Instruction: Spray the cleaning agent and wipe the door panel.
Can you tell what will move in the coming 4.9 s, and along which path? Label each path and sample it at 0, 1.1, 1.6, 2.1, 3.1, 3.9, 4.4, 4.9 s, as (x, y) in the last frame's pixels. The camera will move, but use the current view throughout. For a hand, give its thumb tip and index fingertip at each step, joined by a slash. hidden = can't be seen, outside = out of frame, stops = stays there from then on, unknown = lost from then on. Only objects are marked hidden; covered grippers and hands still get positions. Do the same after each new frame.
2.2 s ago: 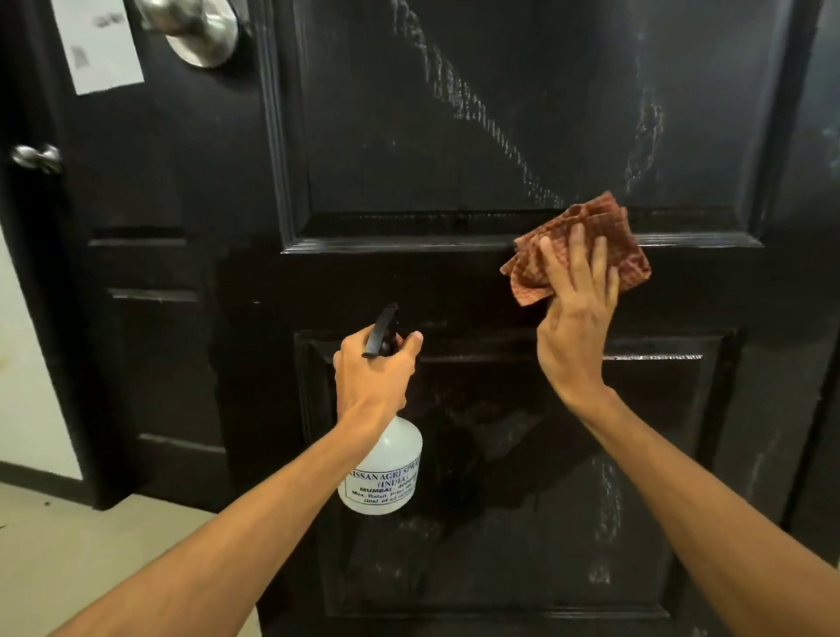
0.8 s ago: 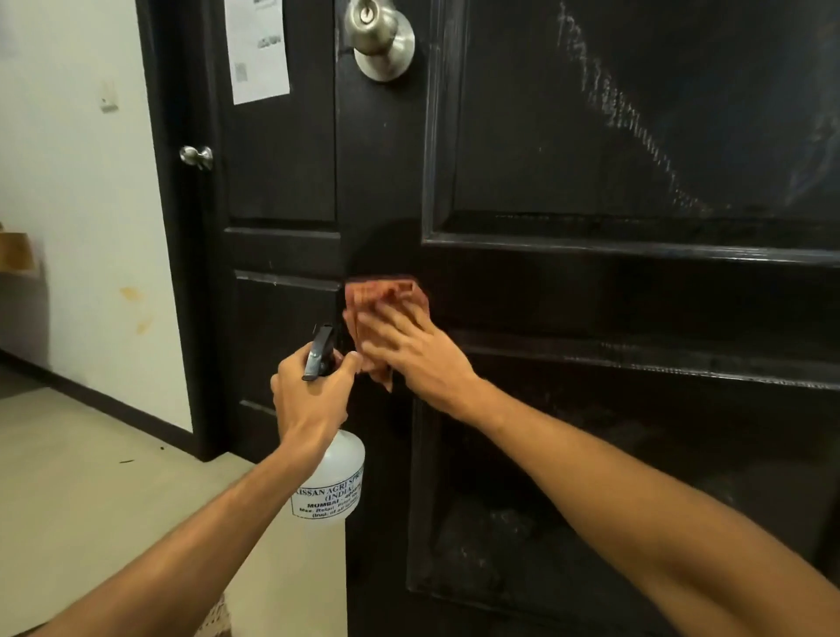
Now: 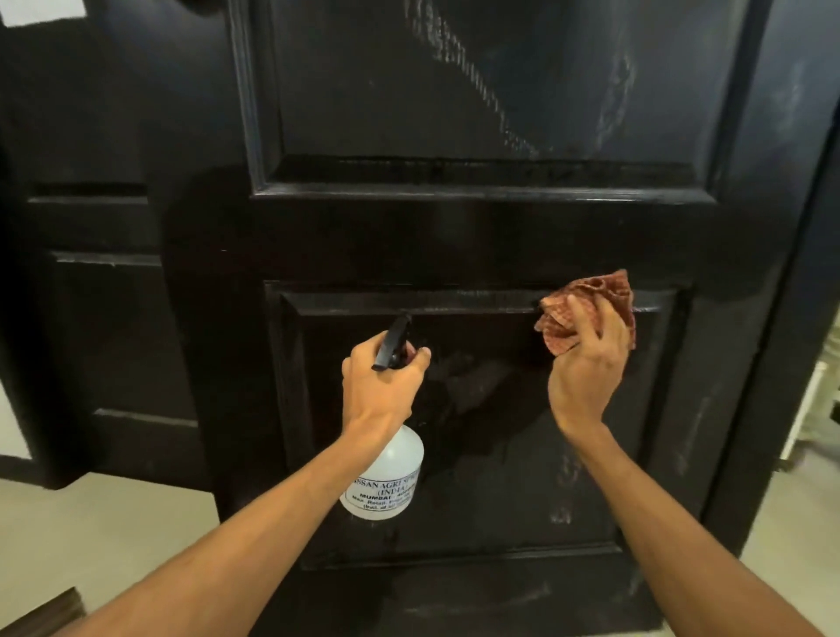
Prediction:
white spray bottle with black nozzle: (386, 447) (478, 438) (468, 454) (430, 448) (418, 398) (281, 370) (357, 354) (569, 375)
red checkered cloth: (588, 313) (582, 313) (627, 322) (591, 326) (492, 314) (333, 300) (410, 313) (589, 315)
left hand: (425, 347)/(417, 361) (515, 351)/(506, 362) (501, 366)/(494, 379) (463, 367)/(455, 379) (435, 347)/(436, 343) (302, 322)/(295, 320) (349, 314)/(341, 298) (536, 322)/(533, 319)
right hand: (581, 338)/(576, 304) (590, 336)/(574, 299) (633, 343)/(619, 304) (597, 349)/(588, 307) (495, 323)/(483, 298) (330, 306)/(310, 303) (439, 338)/(398, 320) (618, 340)/(579, 319)

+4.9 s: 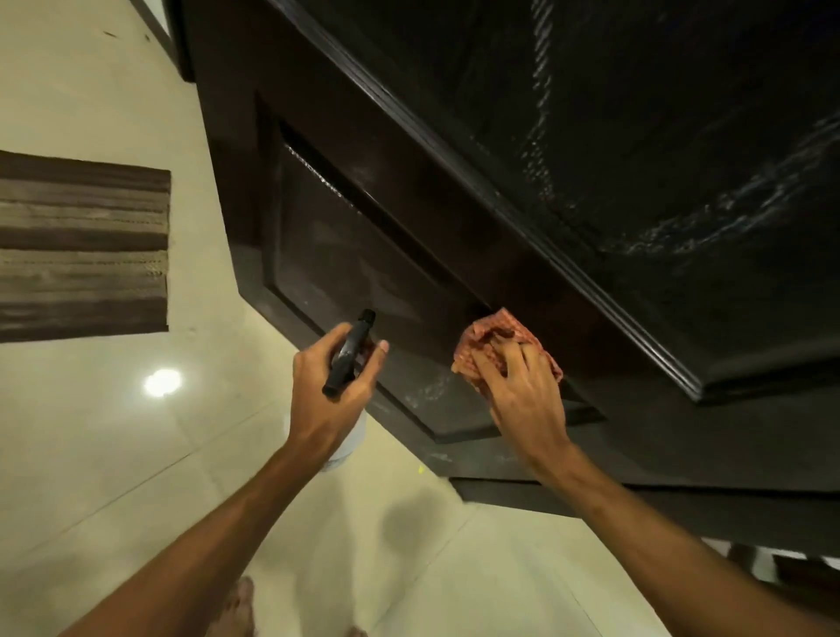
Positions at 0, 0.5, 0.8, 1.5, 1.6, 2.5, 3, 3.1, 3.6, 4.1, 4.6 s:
white spray bottle with black nozzle: (333, 407) (443, 477) (449, 485) (451, 503) (458, 509) (457, 495) (467, 506) (468, 514) (452, 505) (430, 513) (407, 498)
red checkered cloth: (505, 352) (570, 420) (564, 395) (578, 423) (581, 452) (655, 454) (630, 469) (632, 476) (661, 473) (562, 463) (535, 440)
left hand: (384, 347)/(377, 345) (501, 421)/(491, 425) (511, 428)/(495, 431) (514, 450)/(497, 445) (518, 455)/(502, 454) (513, 459)/(498, 467) (530, 475)/(510, 485) (538, 488)/(517, 491) (519, 476)/(501, 486) (489, 489)/(472, 499) (456, 468)/(443, 476)
right hand: (502, 387)/(487, 350) (553, 444)/(554, 415) (563, 429)/(548, 398) (572, 457)/(562, 429) (562, 483)/(557, 459) (636, 458)/(646, 440) (612, 471)/(617, 455) (621, 476)/(625, 462) (633, 474)/(646, 451) (545, 472)/(541, 448) (526, 448)/(515, 430)

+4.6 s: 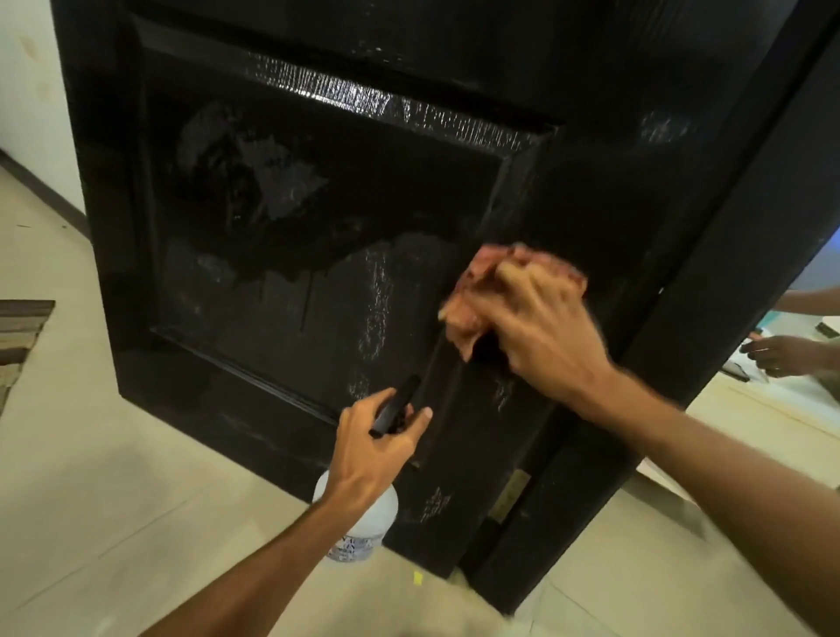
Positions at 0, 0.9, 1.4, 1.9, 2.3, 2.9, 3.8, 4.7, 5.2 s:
white spray bottle with black nozzle: (362, 491) (370, 536) (356, 582) (327, 564) (318, 582) (351, 588) (323, 634) (288, 610) (324, 608)
red checkered cloth: (509, 296) (559, 290) (500, 386) (430, 479) (445, 431) (500, 428) (461, 461) (431, 528) (466, 542)
left hand: (428, 408)/(411, 423) (432, 450)/(420, 472) (414, 498)/(398, 522) (387, 479)/(369, 497) (376, 497)/(357, 517) (418, 501)/(399, 512) (392, 550)/(373, 571) (350, 528)/(332, 545) (383, 532)/(366, 547)
right hand: (508, 331)/(477, 285) (546, 322)/(541, 276) (499, 424)/(471, 383) (450, 519)/(426, 489) (451, 469)/(427, 437) (503, 454)/(478, 410) (461, 484)/(443, 450) (449, 563)/(423, 543) (473, 578)/(448, 553)

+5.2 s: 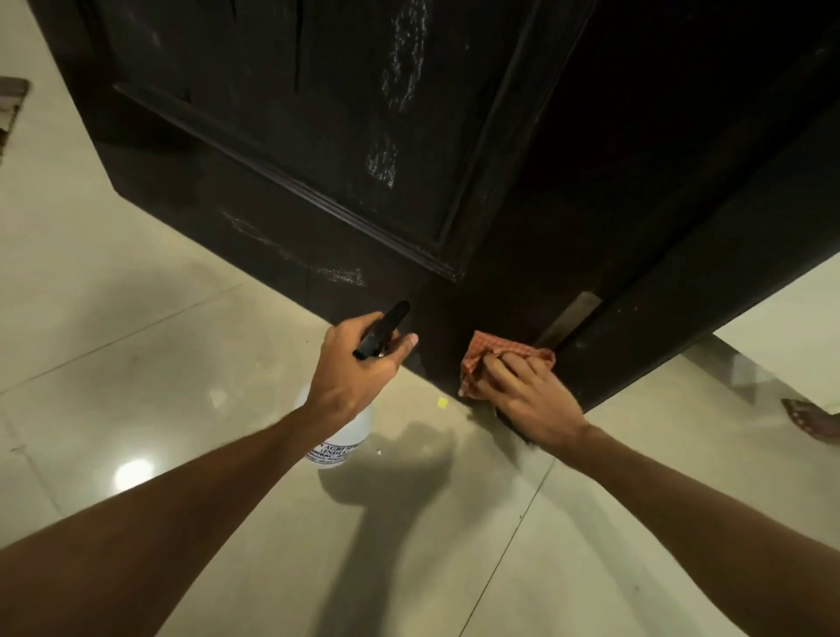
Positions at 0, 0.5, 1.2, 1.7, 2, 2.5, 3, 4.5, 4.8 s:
white spray bottle with black nozzle: (341, 402) (342, 416) (266, 395) (243, 314) (246, 318) (221, 333) (196, 329) (116, 309) (130, 306)
red checkered cloth: (505, 365) (493, 362) (402, 318) (379, 290) (400, 329) (336, 237) (320, 261) (223, 205) (278, 200)
left hand: (412, 336)/(391, 350) (409, 343)/(389, 357) (328, 305)/(316, 326) (313, 231)/(299, 239) (307, 250)/(291, 260) (279, 257)/(262, 275) (256, 250)/(237, 266) (169, 230)/(147, 252) (185, 228)/(161, 247)
right hand: (508, 400)/(483, 374) (490, 384)/(468, 361) (424, 359)/(393, 337) (383, 325)/(358, 298) (409, 361)/(377, 343) (350, 274)/(330, 256) (331, 298)/(303, 277) (226, 243)/(205, 218) (287, 237)/(256, 212)

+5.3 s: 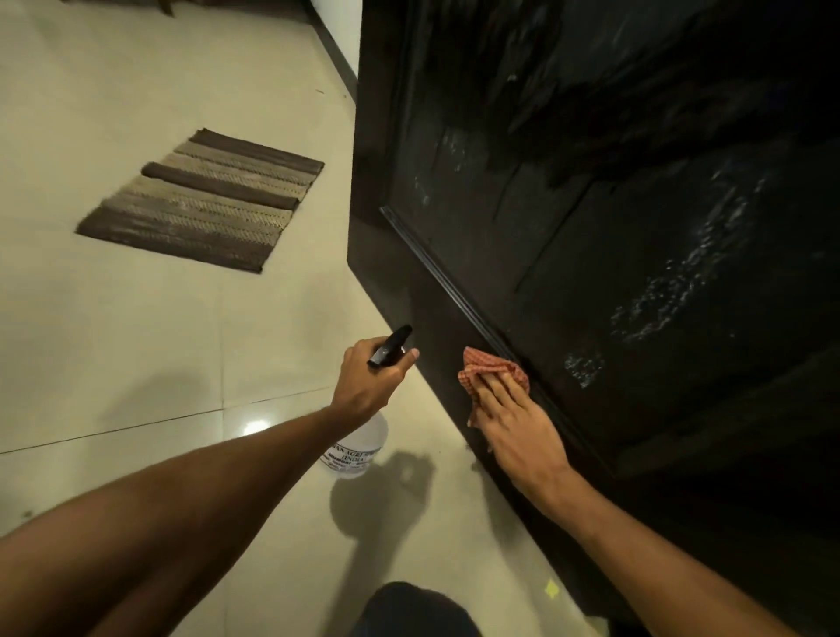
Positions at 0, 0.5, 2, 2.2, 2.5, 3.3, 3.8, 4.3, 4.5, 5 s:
white spray bottle with black nozzle: (358, 424) (320, 382) (260, 267) (281, 264) (280, 225) (298, 335) (282, 289) (284, 238) (299, 185) (296, 164)
red checkered cloth: (492, 378) (440, 316) (361, 222) (363, 175) (384, 151) (423, 293) (374, 258) (360, 144) (379, 67) outside
left hand: (418, 351)/(407, 363) (371, 312)/(359, 327) (302, 211)/(295, 232) (321, 206)/(313, 223) (324, 163)/(315, 181) (349, 275)/(338, 289) (326, 236)/(317, 255) (324, 186)/(316, 199) (342, 122)/(333, 135) (347, 87)/(333, 98)
right hand: (483, 429)/(474, 385) (429, 355)/(416, 318) (356, 247)/(349, 229) (355, 214)/(344, 187) (373, 200)/(367, 167) (417, 331)/(407, 306) (373, 283)/(366, 269) (351, 176)/(343, 149) (371, 107)/(360, 77) outside

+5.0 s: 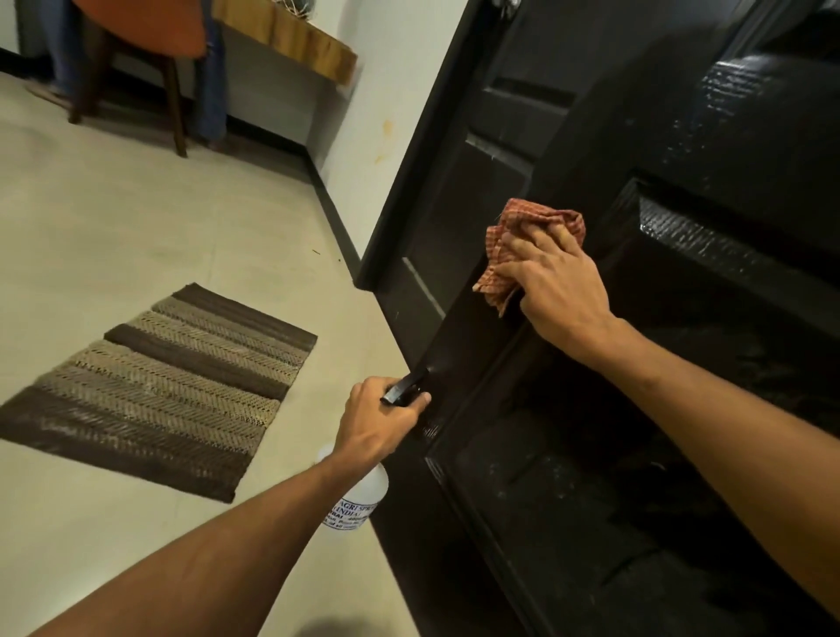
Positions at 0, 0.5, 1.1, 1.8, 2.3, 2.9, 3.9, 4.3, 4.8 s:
white spray bottle with black nozzle: (360, 470) (349, 440) (304, 464) (352, 440) (385, 420) (391, 418) (508, 423) (612, 417) (813, 503)
red checkered cloth: (530, 248) (499, 255) (407, 450) (504, 277) (529, 242) (597, 131) (825, 143) outside outside
left hand: (428, 391)/(413, 403) (417, 363)/(402, 379) (366, 393)/(352, 406) (414, 369)/(403, 381) (451, 342)/(440, 352) (459, 341)/(448, 348) (602, 335)/(585, 348) (744, 309)/(716, 325) outside
right hand: (519, 279)/(497, 256) (478, 297)/(475, 268) (396, 492)/(388, 453) (487, 307)/(476, 277) (515, 266)/(500, 256) (573, 172)/(561, 155) (807, 203)/(740, 177) outside outside

